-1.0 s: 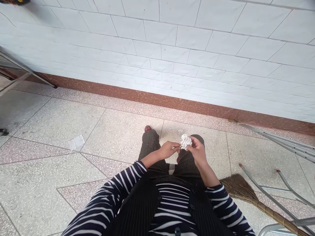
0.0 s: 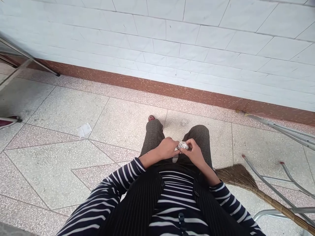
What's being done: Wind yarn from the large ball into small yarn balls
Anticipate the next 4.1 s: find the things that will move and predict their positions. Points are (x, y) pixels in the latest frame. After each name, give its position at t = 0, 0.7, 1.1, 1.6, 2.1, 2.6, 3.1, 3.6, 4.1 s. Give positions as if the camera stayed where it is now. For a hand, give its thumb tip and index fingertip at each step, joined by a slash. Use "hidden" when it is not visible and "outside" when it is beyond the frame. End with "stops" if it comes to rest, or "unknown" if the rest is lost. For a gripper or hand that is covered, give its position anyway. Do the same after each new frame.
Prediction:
hand-wound white yarn ball: (183, 146) (196, 133) (215, 110) (218, 124) (214, 123) (217, 118) (200, 117) (196, 123) (202, 127)
left hand: (181, 151)/(176, 148) (181, 134)/(177, 137) (177, 117)/(173, 122) (185, 94)/(182, 100) (190, 105)/(186, 110) (178, 130)/(175, 135) (188, 127)/(189, 123) (194, 126)/(191, 129) (193, 121)/(189, 126)
right hand: (181, 149)/(185, 146) (194, 134)/(196, 130) (209, 111)/(218, 107) (215, 125)/(222, 122) (211, 123)/(218, 119) (214, 117)/(219, 114) (203, 118)/(203, 117) (197, 125)/(198, 118) (200, 130)/(200, 119)

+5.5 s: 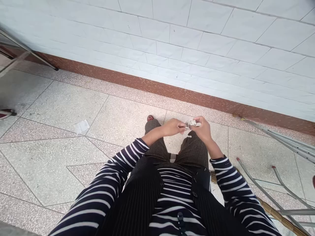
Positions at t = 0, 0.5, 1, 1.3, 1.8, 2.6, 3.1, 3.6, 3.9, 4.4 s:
hand-wound white yarn ball: (193, 124) (207, 114) (224, 112) (237, 106) (213, 105) (206, 107) (189, 131) (196, 116) (192, 126) (215, 113)
left hand: (186, 130)/(183, 135) (182, 131)/(180, 135) (179, 129)/(179, 128) (175, 125)/(175, 128) (190, 129)/(194, 122) (187, 138)/(183, 145) (186, 118)/(183, 124) (187, 121)/(183, 126) (189, 118)/(187, 122) (182, 123)/(181, 127)
right hand: (189, 126)/(194, 121) (208, 117)/(211, 111) (225, 115)/(230, 108) (240, 110)/(244, 102) (213, 109)/(217, 95) (203, 110)/(209, 103) (190, 133)/(191, 126) (192, 119)/(198, 114) (194, 127)/(193, 121) (215, 116)/(216, 112)

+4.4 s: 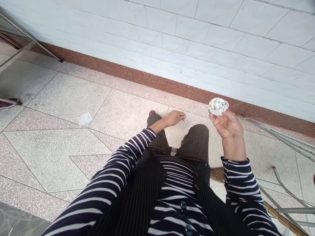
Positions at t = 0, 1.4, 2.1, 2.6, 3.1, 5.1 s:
hand-wound white yarn ball: (219, 106) (210, 113) (208, 122) (211, 124) (223, 123) (193, 150)
left hand: (185, 117)/(183, 121) (178, 106)/(177, 110) (179, 102)/(178, 106) (184, 97)/(182, 104) (178, 99)/(180, 102) (174, 124)/(176, 126)
right hand: (219, 109)/(220, 106) (211, 117)/(213, 108) (209, 125)/(212, 114) (212, 127)/(215, 117) (222, 126)/(224, 115) (196, 156)/(194, 139)

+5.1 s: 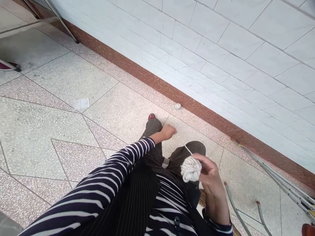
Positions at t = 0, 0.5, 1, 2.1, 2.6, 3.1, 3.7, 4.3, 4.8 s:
hand-wound white yarn ball: (191, 169) (253, 210) (239, 191) (226, 170) (226, 170) (215, 164) (214, 158) (231, 165) (194, 154)
left hand: (173, 134)/(174, 136) (167, 146)/(171, 147) (167, 149)/(166, 151) (177, 136)/(181, 136) (184, 144)/(191, 145) unknown
right hand: (194, 176)/(195, 157) (258, 203)/(247, 204) (249, 185)/(229, 171) (234, 172)/(227, 156) (230, 172)/(227, 156) (217, 169)/(219, 155) (212, 160)/(213, 148) (233, 170)/(234, 153) (194, 157)/(196, 144)

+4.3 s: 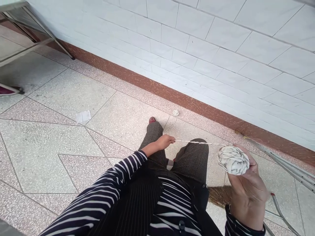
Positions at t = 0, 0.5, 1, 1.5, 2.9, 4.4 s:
hand-wound white yarn ball: (233, 160) (196, 153) (205, 144) (189, 139) (199, 138) (205, 131)
left hand: (173, 141)/(175, 144) (189, 146)/(192, 151) (177, 143)/(174, 149) (187, 131)/(189, 134) (181, 151)/(180, 156) (184, 150)/(181, 153)
right hand: (236, 164)/(235, 147) (196, 156)/(197, 143) (204, 147)/(206, 136) (188, 144)/(192, 136) (198, 141)/(204, 135) (202, 135)/(209, 130)

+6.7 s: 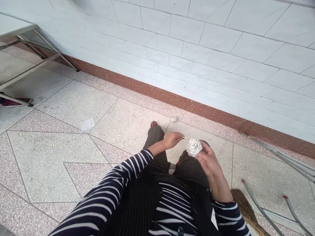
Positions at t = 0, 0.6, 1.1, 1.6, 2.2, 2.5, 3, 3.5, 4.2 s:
hand-wound white yarn ball: (194, 147) (193, 148) (196, 152) (198, 142) (205, 137) (198, 138) (185, 154) (193, 136) (182, 153)
left hand: (183, 138)/(184, 140) (184, 148)/(186, 149) (183, 147)/(182, 151) (183, 154)/(181, 156) (178, 147)/(180, 148) (180, 152)/(182, 152) (182, 145)/(184, 148) (181, 148)/(181, 149) (178, 140)/(178, 141)
right hand: (195, 151)/(195, 142) (191, 151)/(193, 143) (195, 158)/(199, 147) (196, 146)/(203, 137) (199, 140)/(209, 133) (195, 142)/(198, 134) (185, 156)/(185, 147) (189, 140)/(195, 135) (181, 157)/(182, 148)

